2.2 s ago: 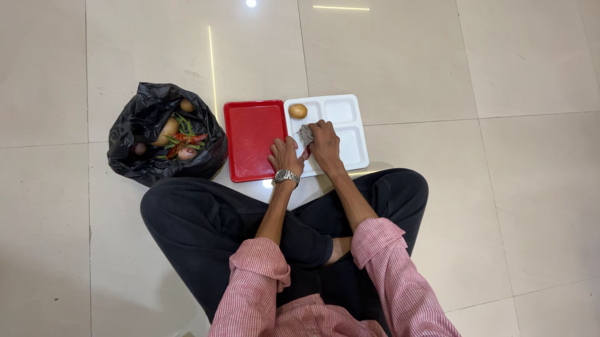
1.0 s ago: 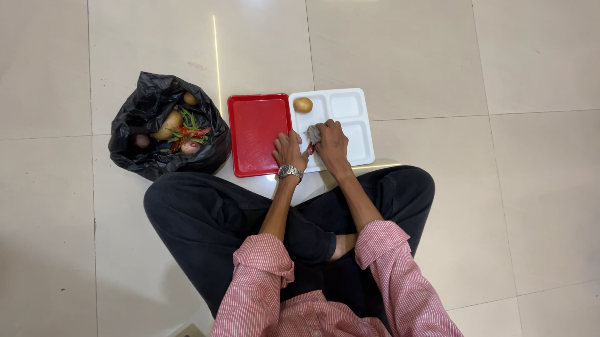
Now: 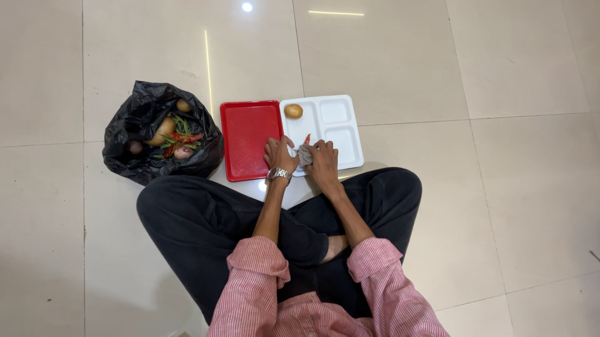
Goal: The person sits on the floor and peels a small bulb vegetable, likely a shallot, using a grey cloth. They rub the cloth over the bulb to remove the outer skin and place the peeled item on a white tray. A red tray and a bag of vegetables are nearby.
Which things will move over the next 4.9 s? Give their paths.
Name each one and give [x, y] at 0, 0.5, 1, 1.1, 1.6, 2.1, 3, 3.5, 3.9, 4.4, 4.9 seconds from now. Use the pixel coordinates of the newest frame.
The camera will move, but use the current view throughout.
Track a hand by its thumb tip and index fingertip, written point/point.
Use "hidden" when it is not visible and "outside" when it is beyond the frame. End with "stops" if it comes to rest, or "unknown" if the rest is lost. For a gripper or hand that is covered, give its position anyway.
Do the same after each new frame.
grey cloth: [305, 155] [303, 157] [304, 158] [305, 160] [305, 152] [304, 161] [308, 149] [304, 164] [325, 153] [342, 151] [336, 150]
left hand: [297, 158]/[290, 145] [297, 160]/[305, 140] [296, 162]/[304, 141] [297, 162]/[304, 140] [298, 160]/[303, 141] [296, 160]/[304, 141] [296, 157]/[300, 144] [297, 159]/[303, 141] [307, 154]/[296, 145] [303, 150]/[300, 152] [300, 157]/[297, 150]
right hand: [307, 167]/[304, 145] [305, 167]/[302, 144] [309, 169]/[305, 153] [308, 168]/[304, 154] [310, 161]/[307, 143] [307, 171]/[301, 153] [311, 159]/[310, 142] [302, 173]/[303, 158] [326, 154]/[326, 149] [344, 147]/[349, 147] [336, 147]/[335, 144]

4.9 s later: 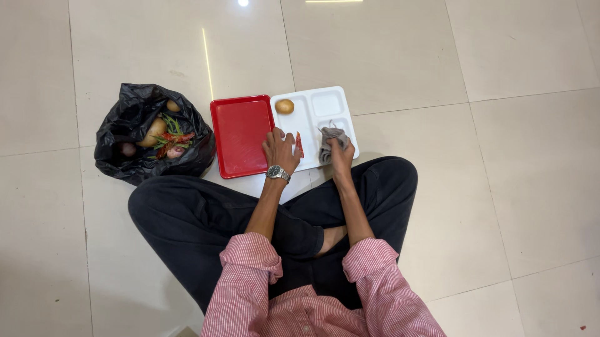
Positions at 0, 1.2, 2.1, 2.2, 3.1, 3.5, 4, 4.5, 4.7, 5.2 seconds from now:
grey cloth: [332, 142] [300, 150] [297, 149] [298, 149] [301, 157] [298, 148] [300, 160] [304, 153] [299, 148] [298, 162]
right hand: [331, 139]/[330, 137] [305, 157]/[299, 138] [306, 159]/[298, 138] [304, 159]/[297, 138] [303, 165]/[299, 149] [306, 158]/[299, 138] [300, 167]/[296, 153] [302, 161]/[301, 148] [304, 159]/[300, 140] [301, 169]/[300, 156]

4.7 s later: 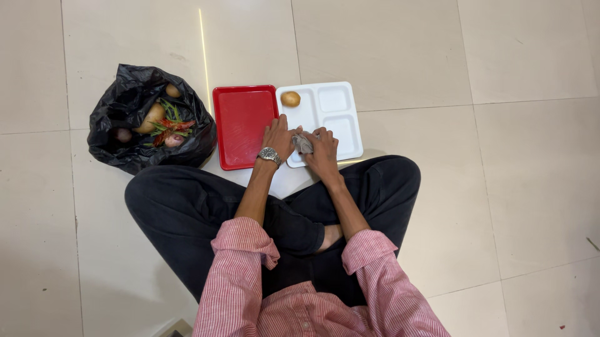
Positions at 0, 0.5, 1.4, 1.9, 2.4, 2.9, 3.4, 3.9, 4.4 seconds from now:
grey cloth: [302, 142] [300, 156] [315, 141] [301, 145] [299, 139] [301, 134] [300, 147] [298, 133] [313, 139]
left hand: [291, 143]/[300, 129] [288, 140]/[299, 128] [300, 155]/[293, 120] [298, 155]/[291, 114] stops
right hand: [306, 154]/[303, 134] [303, 163]/[303, 150] [314, 146]/[318, 126] [302, 155]/[301, 139] [305, 148]/[296, 128] [312, 142]/[302, 123] [305, 155]/[299, 140] [307, 143]/[298, 126] [317, 146]/[314, 127]

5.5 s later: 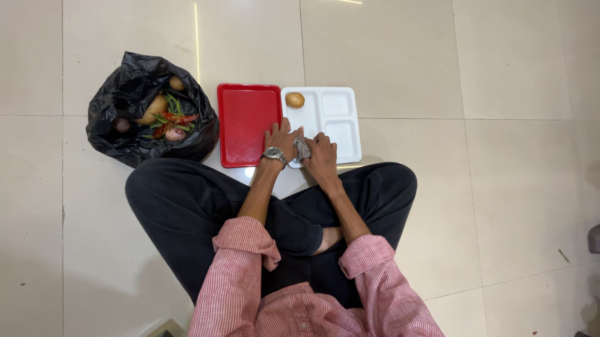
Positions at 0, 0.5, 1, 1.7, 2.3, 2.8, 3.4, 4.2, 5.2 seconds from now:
grey cloth: [302, 148] [301, 156] [309, 152] [304, 161] [303, 143] [304, 155] [301, 162] [305, 157] [333, 151]
red chili pepper: hidden [300, 138] [301, 137] [302, 140] [301, 138] [300, 137] [298, 143] [302, 141] [300, 152]
left hand: [298, 143]/[302, 130] [291, 146]/[300, 129] [291, 147]/[301, 131] [292, 145]/[302, 129] [295, 149]/[300, 131] [294, 150]/[300, 129] [290, 153]/[298, 131] [292, 148]/[302, 132] [300, 150]/[295, 144]
right hand: [306, 158]/[304, 138] [302, 161]/[301, 147] [312, 158]/[306, 143] [306, 163]/[303, 152] [309, 148]/[304, 133] [312, 160]/[301, 146] [310, 168]/[304, 156] [310, 165]/[304, 148] [335, 148]/[330, 148]

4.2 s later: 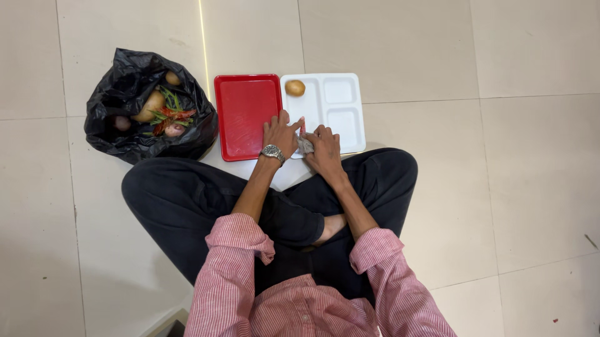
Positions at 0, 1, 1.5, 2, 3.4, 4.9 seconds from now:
grey cloth: [305, 145] [335, 138] [336, 137] [309, 136] [338, 141] [315, 140]
red chili pepper: [303, 128] [300, 140] [293, 122] [297, 132] [292, 130] [334, 90]
left hand: [292, 136]/[302, 119] [300, 138]/[295, 132] [295, 124]/[287, 130] [283, 134]/[297, 120] [286, 131]/[291, 116] [327, 91]/[327, 90]
right hand: [310, 153]/[304, 135] [336, 134]/[331, 135] [336, 134]/[332, 135] [313, 147]/[311, 128] [340, 139]/[339, 132] [315, 143]/[312, 134]

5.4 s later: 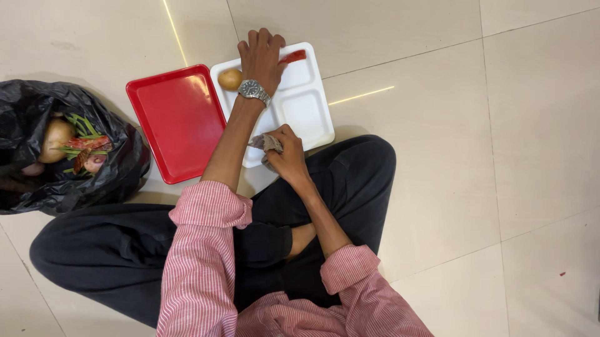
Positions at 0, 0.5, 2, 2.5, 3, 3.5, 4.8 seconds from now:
grey cloth: [267, 144] [266, 144] [274, 148] [273, 147] [274, 146] [274, 147] [277, 155]
black plastic bag of vegetables: [64, 147] [64, 147] [64, 147] [57, 139] [48, 137] [49, 140] [20, 160]
small pinkish-brown shallot: [33, 169] [33, 169] hidden hidden hidden [19, 159] [258, 167]
left hand: [284, 64]/[283, 47] [288, 62]/[278, 45] [78, 146]/[64, 141] [46, 143]/[38, 123] [23, 160]/outside [44, 164]/[2, 163] [257, 165]/[256, 160]
right hand: [270, 149]/[264, 136] [269, 148]/[262, 135] [273, 146]/[271, 133] [272, 145]/[270, 134] [273, 144]/[271, 132] [274, 146]/[273, 133] [275, 153]/[269, 150]

